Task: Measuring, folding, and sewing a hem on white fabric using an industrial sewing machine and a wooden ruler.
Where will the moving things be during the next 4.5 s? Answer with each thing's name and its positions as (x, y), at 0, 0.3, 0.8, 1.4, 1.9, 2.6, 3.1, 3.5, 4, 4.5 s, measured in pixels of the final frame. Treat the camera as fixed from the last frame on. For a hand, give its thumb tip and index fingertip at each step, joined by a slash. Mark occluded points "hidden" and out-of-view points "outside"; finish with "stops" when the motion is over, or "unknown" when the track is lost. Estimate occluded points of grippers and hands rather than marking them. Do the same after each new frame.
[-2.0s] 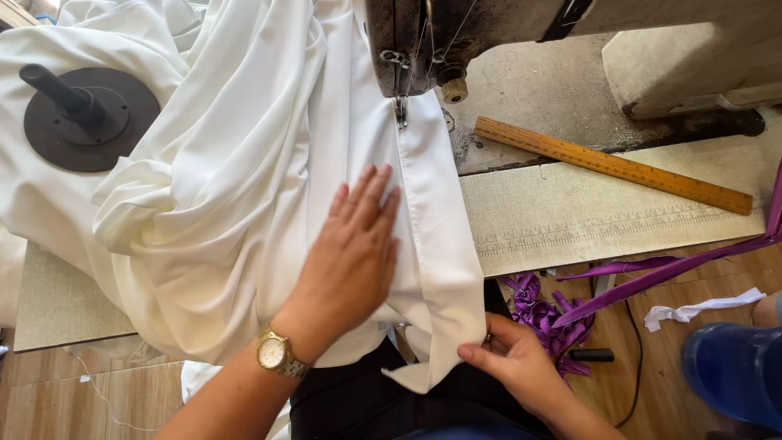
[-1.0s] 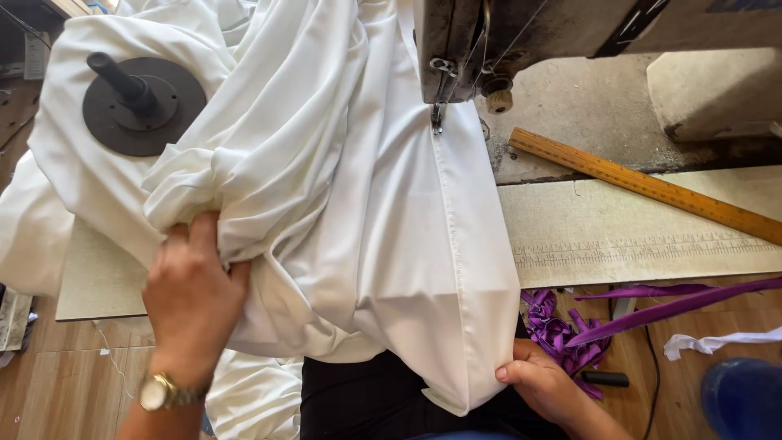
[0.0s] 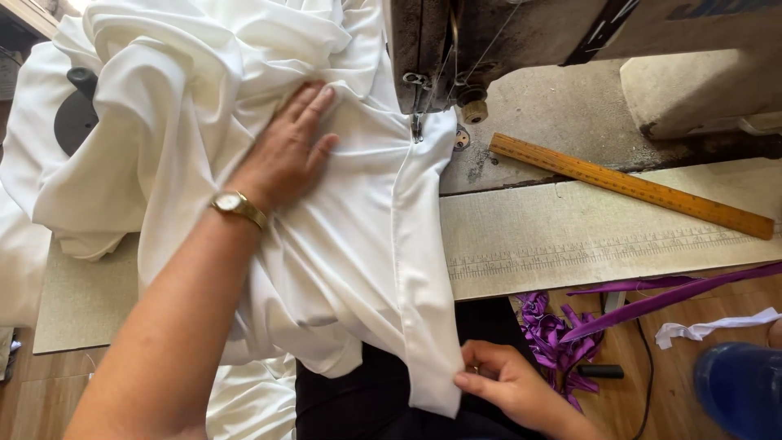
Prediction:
white fabric: (269, 196) (270, 193) (270, 194) (271, 194) (269, 189) (271, 188) (272, 187) (259, 180) (260, 151) (276, 178)
left hand: (337, 138)/(333, 88) (354, 204)/(320, 149) (391, 132)/(376, 92) (380, 318)/(339, 250) (446, 338)/(436, 300) (441, 343)/(437, 341) (489, 269)/(486, 199) (419, 67)/(422, 59) (407, 59)/(407, 30) (498, 334)/(499, 251)
right hand: (458, 382)/(452, 374) (485, 398)/(468, 386) (462, 397)/(455, 385) (498, 377)/(472, 356) (475, 362)/(474, 333) (469, 347)/(465, 304) (472, 356)/(467, 336) (583, 307)/(572, 297) (461, 340)/(445, 313) (644, 213)/(646, 193)

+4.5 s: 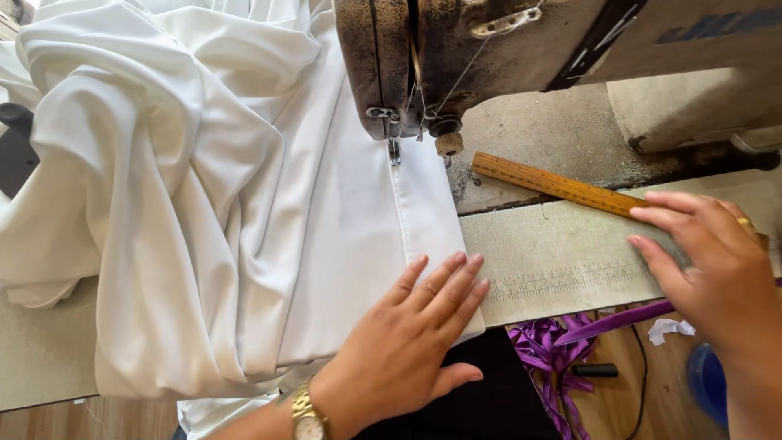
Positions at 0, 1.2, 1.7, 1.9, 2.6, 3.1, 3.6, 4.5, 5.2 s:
wooden ruler: (620, 204) (562, 247) (557, 240) (557, 238) (608, 204) (608, 204) (608, 204) (557, 243) (560, 243)
left hand: (485, 371)/(484, 280) (519, 403)/(501, 314) (517, 403)/(496, 313) (492, 380)/(454, 300) (435, 361)/(425, 297) (430, 367)/(402, 287) (466, 320)/(444, 246) (509, 396)/(488, 314) (509, 396)/(483, 311)
right hand: (634, 231)/(636, 210) (578, 257)/(546, 241) (575, 251)/(540, 238) (571, 251)/(544, 229) (569, 301)/(563, 293) (467, 369)/(471, 361) (478, 396)/(474, 366) (551, 261)/(523, 251) (545, 262)/(519, 251)

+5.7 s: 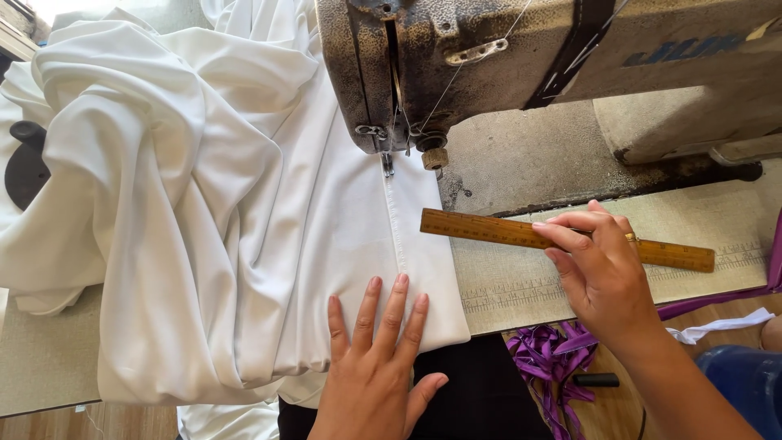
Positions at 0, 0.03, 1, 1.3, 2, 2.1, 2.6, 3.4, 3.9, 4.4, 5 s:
wooden ruler: (567, 240) (569, 239) (545, 255) (544, 254) (547, 249) (548, 248) (548, 249) (544, 252) (561, 241) (547, 250) (544, 253)
left hand: (451, 377)/(427, 299) (453, 377)/(431, 300) (501, 408)/(485, 322) (502, 406)/(484, 321) (503, 404)/(479, 314) (501, 402)/(482, 316) (503, 402)/(469, 311) (505, 401)/(453, 311) (503, 395)/(472, 317) (500, 406)/(461, 314) (494, 401)/(461, 315)
right hand: (550, 249)/(539, 228) (551, 248)/(541, 227) (537, 266)/(506, 262) (536, 267)/(504, 262) (543, 261)/(513, 257) (544, 260)/(513, 256) (541, 262)/(513, 256) (532, 265)/(508, 254) (545, 251)/(528, 237) (536, 263)/(505, 258) (532, 267)/(501, 262)

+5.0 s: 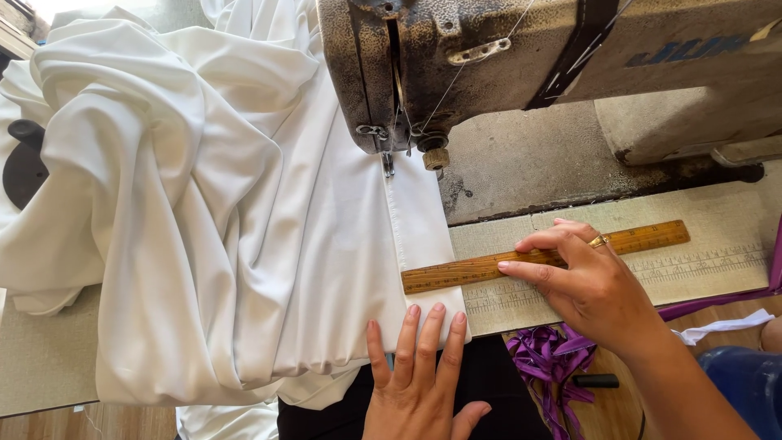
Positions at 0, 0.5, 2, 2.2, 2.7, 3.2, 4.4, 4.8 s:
white fabric: (238, 221) (236, 226) (224, 190) (216, 179) (210, 186) (237, 229) stops
wooden ruler: (545, 257) (607, 220) (614, 228) stops
left hand: (494, 404)/(462, 318) (483, 400)/(459, 327) (371, 100)/(381, 75) (364, 70)/(375, 46) (345, 55)/(358, 23) (339, 280)/(306, 214) (443, 372)/(437, 363) (430, 378)/(426, 382)
right hand: (533, 270)/(502, 266) (576, 228)/(562, 205) (438, 339)/(404, 314) (428, 304)/(398, 280) (426, 284)/(400, 251) (439, 384)/(440, 347) (462, 369)/(455, 343) (461, 372)/(456, 364)

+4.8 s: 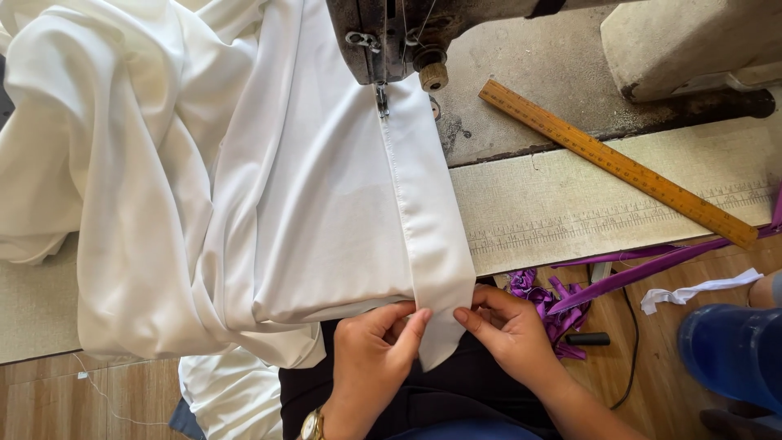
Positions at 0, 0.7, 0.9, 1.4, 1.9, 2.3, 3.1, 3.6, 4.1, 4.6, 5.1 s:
white fabric: (226, 174) (230, 166) (231, 163) (231, 166) (232, 168) (234, 166) (236, 160) (234, 165) stops
wooden ruler: (617, 163) (617, 163) (620, 161) (564, 199) (554, 196) (551, 190) (551, 184) (586, 164) (586, 164) (586, 167) (553, 195)
left hand: (427, 315)/(424, 320) (490, 312)/(490, 229) (496, 342)/(496, 252) (499, 358)/(496, 269) (500, 356)/(495, 268) (499, 356)/(495, 268) (443, 308)/(410, 242) (419, 310)/(419, 248) (429, 308)/(417, 231) (470, 360)/(485, 279) (464, 359)/(484, 287)
right hand: (458, 314)/(453, 307) (595, 228)/(606, 215) (617, 174)/(626, 149) (592, 210)/(559, 191) (573, 207)/(539, 199) (578, 195)/(535, 194) (536, 206)/(516, 193) (555, 261)/(544, 242) (442, 338)/(436, 319) (542, 188)/(532, 173) (520, 220)/(495, 212)

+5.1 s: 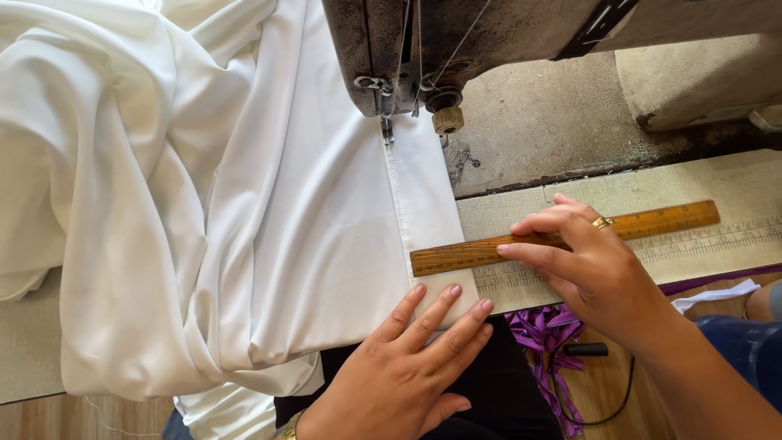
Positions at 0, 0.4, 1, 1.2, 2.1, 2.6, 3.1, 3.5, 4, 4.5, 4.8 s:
wooden ruler: (566, 238) (561, 237) (564, 236) (563, 238) (591, 220) (562, 239) (564, 237) (617, 209) stops
left hand: (470, 404)/(491, 329) (478, 404)/(490, 327) (474, 399)/(448, 307) (457, 386)/(428, 299) (502, 396)/(487, 290) (484, 405)/(496, 313) (487, 408)/(495, 311) (485, 393)/(484, 300) (361, 248)/(315, 173) (369, 261)/(333, 184) (387, 286)/(356, 211)
right hand: (529, 258)/(502, 250) (529, 254)/(494, 255) (529, 253)/(495, 256) (521, 257)/(500, 237) (554, 226)/(534, 207) (529, 253)/(492, 250) (527, 255)/(490, 254) (561, 227)/(547, 201) (446, 324)/(410, 305) (473, 339)/(461, 302) (587, 230)/(586, 208)

